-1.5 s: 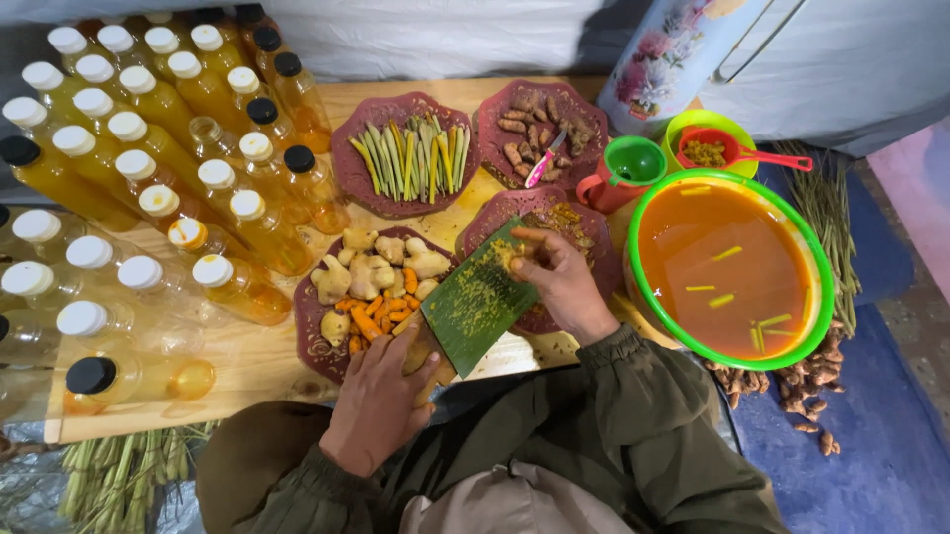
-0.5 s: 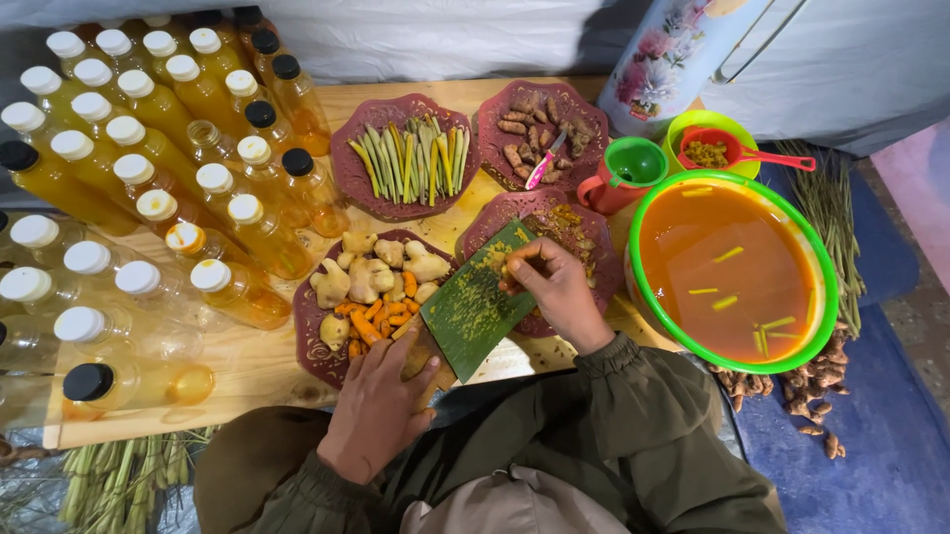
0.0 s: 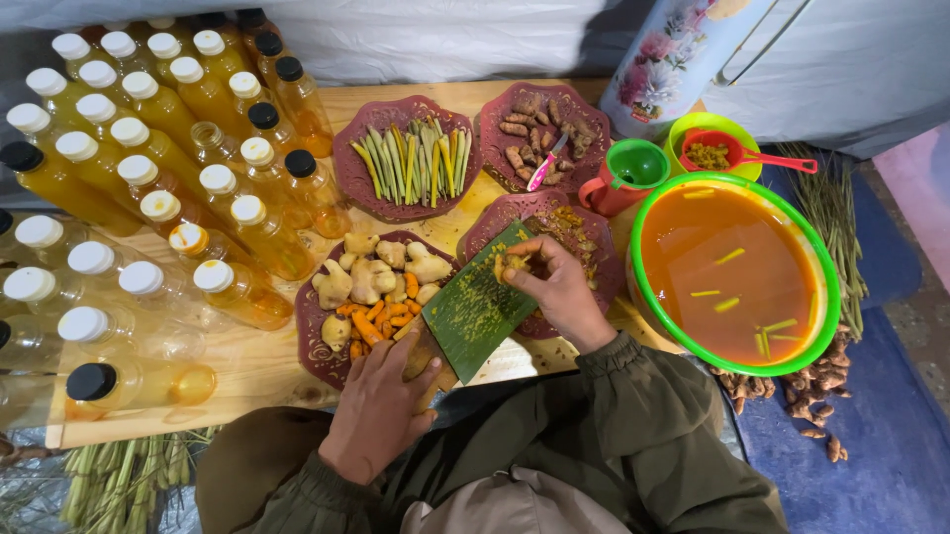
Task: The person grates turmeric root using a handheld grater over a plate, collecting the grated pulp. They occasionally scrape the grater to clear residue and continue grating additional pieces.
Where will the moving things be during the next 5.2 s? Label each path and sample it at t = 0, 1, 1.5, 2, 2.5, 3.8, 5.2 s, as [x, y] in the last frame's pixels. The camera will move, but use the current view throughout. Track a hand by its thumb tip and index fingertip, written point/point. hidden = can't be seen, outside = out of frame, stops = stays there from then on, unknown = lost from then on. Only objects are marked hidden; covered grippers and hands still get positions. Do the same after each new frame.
small yellowish root stub: [509, 267] [494, 277] [495, 276] [456, 317] [477, 287] [496, 278] [431, 268]
left hand: [431, 415]/[436, 367] [432, 410]/[438, 366] [432, 411]/[439, 366] [434, 408]/[440, 364] [433, 412]/[440, 365] [430, 410]/[438, 365] [355, 343]/[330, 300]
right hand: [506, 272]/[510, 257] [503, 273]/[505, 280] [482, 287]/[486, 270] [453, 323]/[458, 315] [483, 289]/[484, 295] [501, 271]/[505, 281] [426, 284]/[428, 261]

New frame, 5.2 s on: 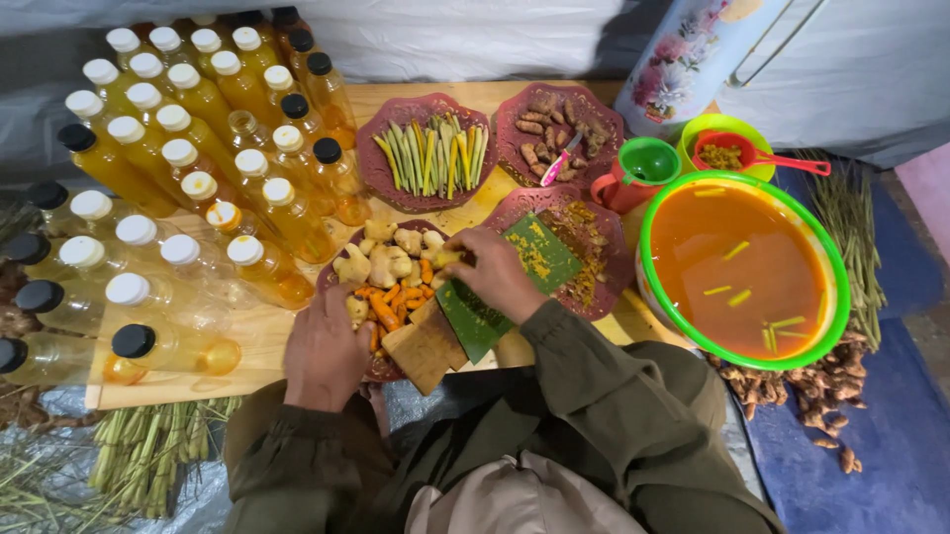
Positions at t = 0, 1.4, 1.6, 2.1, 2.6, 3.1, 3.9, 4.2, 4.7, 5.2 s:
pale peeled ginger chunk: hidden [526, 255] [552, 244] [487, 283] [456, 317] [494, 258] [453, 317] [502, 258] [471, 298] [459, 303]
left hand: [372, 329]/[350, 287] [471, 297]/[470, 249] [413, 322]/[399, 287] [400, 381]/[420, 401] [422, 364]/[433, 408] [421, 364]/[428, 410] [421, 371]/[413, 422] [420, 370]/[439, 416] [420, 371]/[431, 413] [418, 371]/[402, 419]
right hand: [442, 275]/[445, 253] [510, 268]/[520, 246] [543, 246]/[541, 228] [477, 281]/[493, 281] [448, 306]/[468, 314] [499, 248]/[507, 266] [444, 310]/[469, 315] [508, 247]/[514, 261] [466, 283]/[482, 290] [452, 293]/[476, 303]

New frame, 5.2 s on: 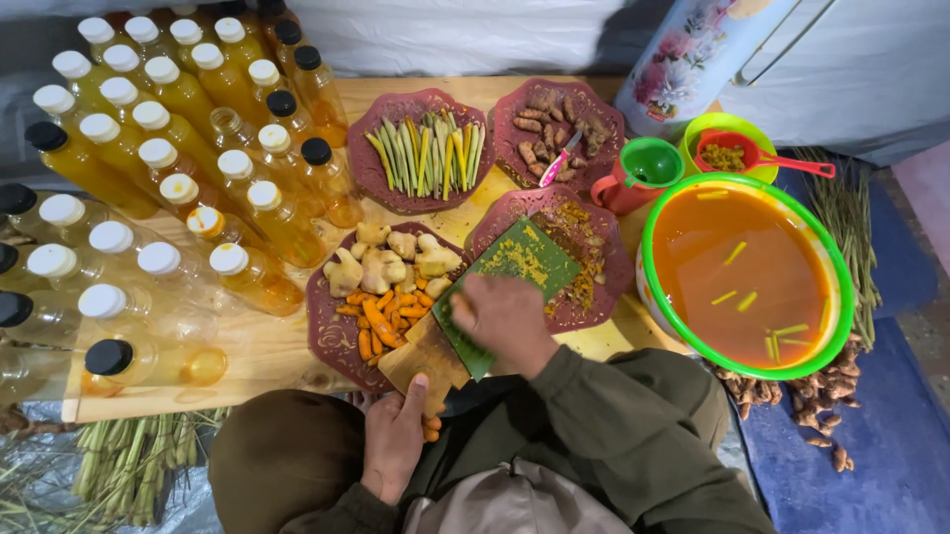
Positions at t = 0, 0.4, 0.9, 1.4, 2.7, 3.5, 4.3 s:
pale peeled ginger chunk: [462, 307] [497, 260] [477, 280] [449, 324] [469, 298] [454, 313] [461, 301]
left hand: [419, 378]/[403, 427] [415, 378]/[434, 421] [417, 376]/[435, 418] [417, 376]/[433, 414] stops
right hand: [454, 297]/[478, 306] [502, 248]/[509, 262] [474, 268]/[491, 281] [440, 310]/[461, 322] [464, 285]/[480, 303] [449, 300]/[469, 309] [459, 288]/[472, 303]

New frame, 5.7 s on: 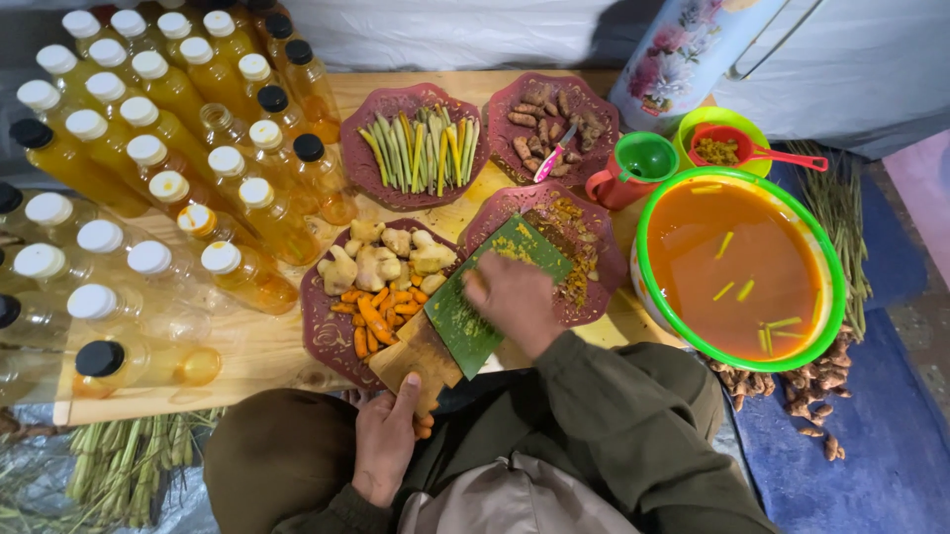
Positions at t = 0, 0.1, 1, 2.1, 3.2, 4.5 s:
pale peeled ginger chunk: [473, 283] [451, 327] [451, 331] [491, 265] [441, 320] [478, 263]
right hand: [471, 271]/[489, 286] [445, 316]/[470, 325] [444, 322]/[466, 329] [495, 253]/[507, 267] [434, 311]/[455, 322] [476, 253]/[495, 263]

